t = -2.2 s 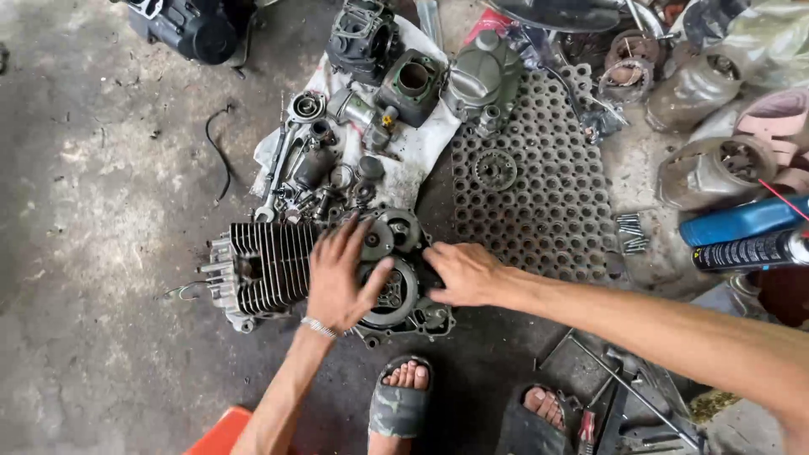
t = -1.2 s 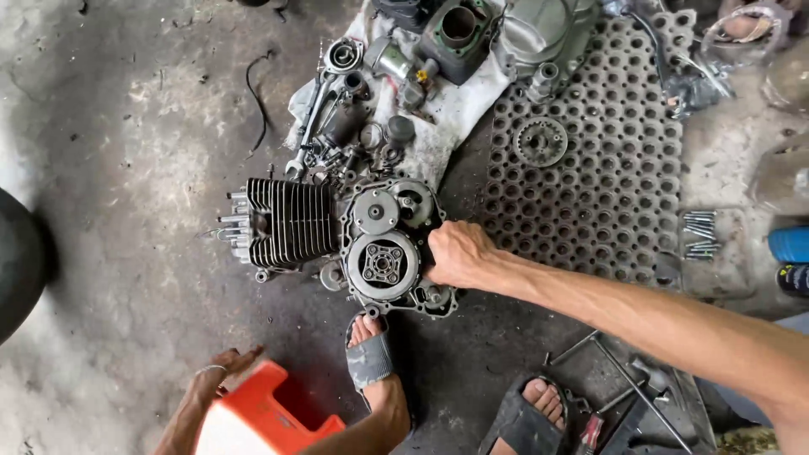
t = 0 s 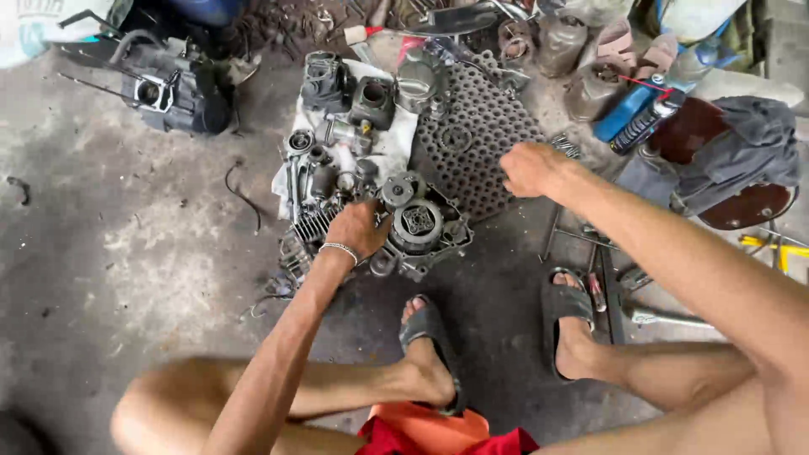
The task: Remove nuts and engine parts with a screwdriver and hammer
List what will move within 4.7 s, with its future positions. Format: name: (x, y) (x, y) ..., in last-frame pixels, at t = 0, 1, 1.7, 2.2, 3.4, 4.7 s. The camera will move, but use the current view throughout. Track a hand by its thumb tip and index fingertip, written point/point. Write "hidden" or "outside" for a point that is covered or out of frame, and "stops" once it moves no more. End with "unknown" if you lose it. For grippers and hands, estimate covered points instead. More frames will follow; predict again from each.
motorcycle engine with finned cylinder and exposed clutch: (377, 234) (373, 225) (370, 224) (377, 220) (375, 217) (372, 225)
dark metal T-handle wrench: (579, 236) (579, 236) (579, 236) (583, 238) (501, 123) (427, 131)
left hand: (391, 223)/(379, 218) (413, 227)/(399, 208) (409, 230)/(399, 226) (411, 235)/(397, 227) (404, 230)/(398, 204) (403, 231)/(396, 213)
right hand: (509, 189)/(518, 182) (458, 185)/(463, 178) (544, 193)/(559, 191) (546, 235)/(569, 226) (508, 117)/(521, 133) (439, 122)/(452, 126)

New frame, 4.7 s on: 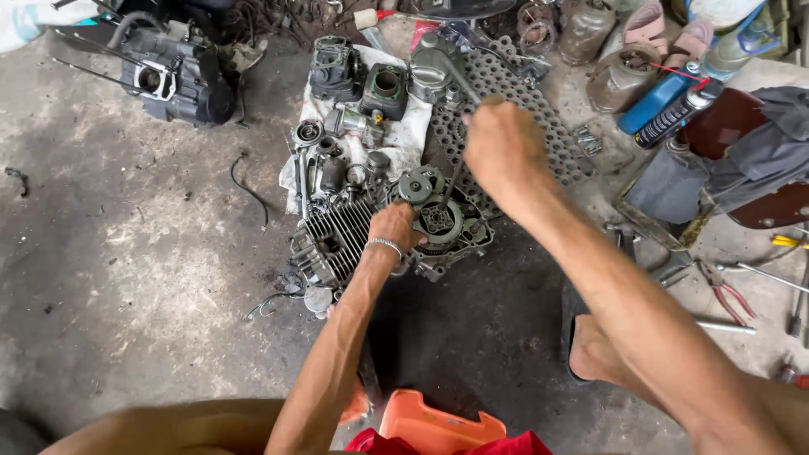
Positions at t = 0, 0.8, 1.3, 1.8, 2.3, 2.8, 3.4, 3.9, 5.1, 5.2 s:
motorcycle engine with finned cylinder and exposed clutch: (389, 235) (401, 221) (401, 221) (401, 221) (401, 221) (401, 221) (403, 215) (399, 222) stops
dark metal T-handle wrench: (463, 142) (458, 177) (478, 82) (517, 100) (491, 76) (470, 71) (465, 90) (468, 86) (456, 84) (455, 86)
left hand: (422, 241)/(414, 222) (494, 74)/(459, 103) (478, 63)/(461, 104) (451, 70)/(434, 115) (430, 66)/(417, 106) (404, 85)/(397, 123) (400, 84)/(397, 124) stops
right hand: (473, 131)/(485, 135) (467, 117)/(482, 133) (460, 123)/(491, 140) (453, 122)/(476, 124) (437, 119)/(444, 103) (490, 186)/(496, 184) (469, 184)/(474, 194) (464, 203)/(472, 197) (463, 198)/(479, 200) (464, 199)/(479, 201)

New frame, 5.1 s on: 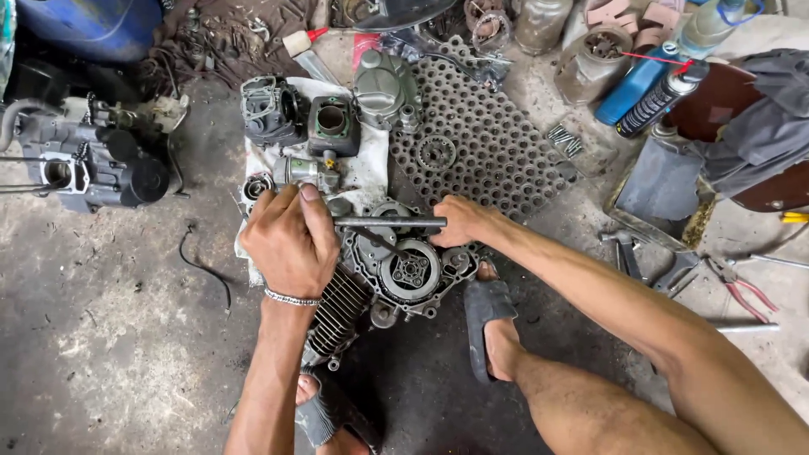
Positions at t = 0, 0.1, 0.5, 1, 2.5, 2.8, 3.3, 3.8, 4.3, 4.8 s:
dark metal T-handle wrench: (360, 227) (361, 226) (356, 223) (372, 201) (389, 201) (379, 220) (386, 237) (374, 224) (386, 254) (382, 233)
left hand: (301, 189)/(316, 230) (301, 191)/(314, 229) (295, 189)/(308, 227) (338, 180)/(331, 185) (367, 187)/(354, 187) (346, 201)/(353, 197) (377, 209)/(354, 208) (372, 245)/(358, 246) (370, 268)/(372, 252) (401, 242)/(398, 239)
right hand: (434, 240)/(452, 238) (435, 239)/(453, 236) (438, 243)/(457, 230) (435, 244)/(427, 226) (441, 186)/(441, 184) (413, 248)/(410, 221) (370, 213)/(405, 198) (377, 231)/(383, 192) (352, 203)/(339, 204) (370, 326)/(323, 227)

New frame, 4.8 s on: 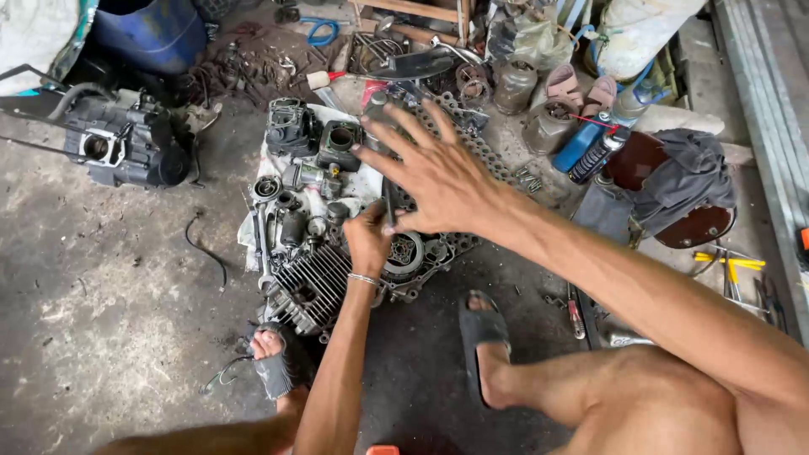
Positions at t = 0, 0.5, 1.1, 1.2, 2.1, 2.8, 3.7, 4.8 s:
dark metal T-handle wrench: (388, 202) (412, 217) (399, 211) (396, 210) (395, 211) (401, 193) (409, 191) (413, 228)
left hand: (402, 211)/(400, 209) (421, 223)/(428, 198) (393, 232)/(405, 231) (397, 224)/(399, 216) (396, 224)/(403, 211) (419, 236)/(415, 231) (360, 187)/(360, 158) (405, 245)/(406, 218)
right hand: (385, 236)/(365, 157) (431, 145)/(445, 117) (394, 184)/(423, 142) (393, 183)/(419, 132) (408, 157)/(417, 109) (413, 209)/(410, 201) (419, 211)/(436, 207) (403, 202)/(382, 208)

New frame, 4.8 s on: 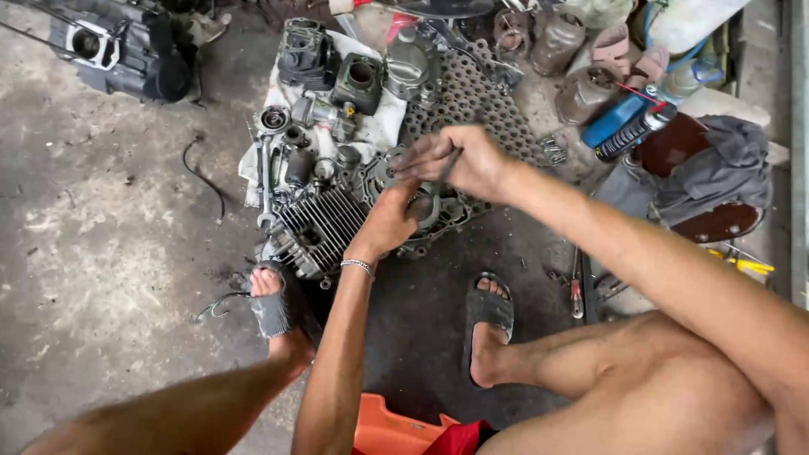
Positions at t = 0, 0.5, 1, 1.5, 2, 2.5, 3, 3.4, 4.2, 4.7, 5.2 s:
dark metal T-handle wrench: (440, 179) (455, 145) (453, 148) (454, 149) (457, 149) (469, 143) (474, 145) (484, 145) (452, 144) (451, 156) (463, 157)
left hand: (427, 198)/(432, 168) (446, 182)/(452, 185) (447, 188)/(450, 189) (450, 184)/(450, 186) (446, 184)/(449, 181) (416, 152)/(420, 138) (485, 103)/(463, 142) (480, 177)/(470, 138) (441, 176)/(447, 186) (444, 176)/(451, 172) (455, 172)/(455, 164)
right hand: (435, 148)/(410, 152) (462, 147)/(472, 155) (460, 155)/(463, 154) (464, 140)/(472, 143) (455, 144)/(467, 152) (477, 144)/(479, 150) (442, 150)/(490, 152) (468, 130)/(488, 125) (447, 128)/(425, 95) (437, 140)/(441, 148) (466, 116)/(486, 59)

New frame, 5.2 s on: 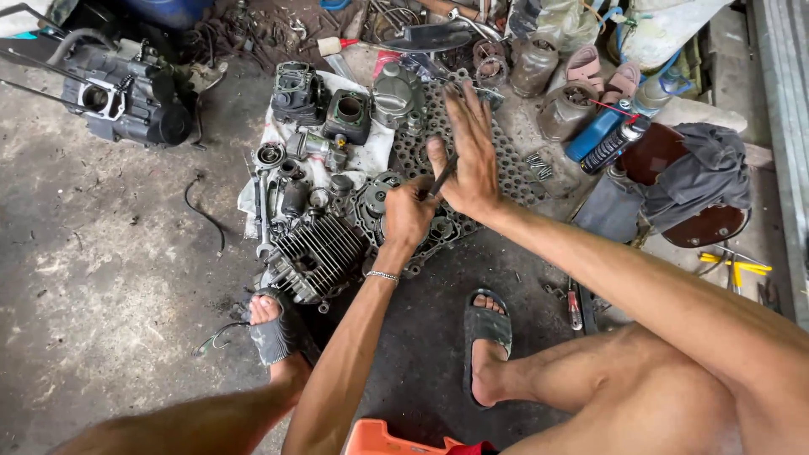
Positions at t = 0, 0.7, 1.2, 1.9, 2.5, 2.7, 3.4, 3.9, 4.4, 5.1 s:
dark metal T-handle wrench: (440, 179) (468, 166) (396, 153) (426, 179) (405, 182) (415, 183) (404, 182) (385, 144) (397, 174) (431, 193)
left hand: (437, 194)/(436, 186) (439, 213)/(447, 185) (402, 206)/(404, 205) (405, 214)/(410, 207) (401, 139)/(386, 136) (402, 147)/(395, 171) (375, 235)/(369, 251) (422, 182)/(414, 196) (410, 164)/(414, 211) (435, 189)/(417, 216)
right hand: (434, 142)/(448, 92) (435, 130)/(455, 131) (412, 169)/(410, 170) (430, 177)/(430, 186) (390, 163)/(416, 190) (392, 170)/(429, 185) (392, 147)/(379, 177) (396, 157)/(373, 133) (450, 160)/(426, 151) (409, 112)/(407, 132)

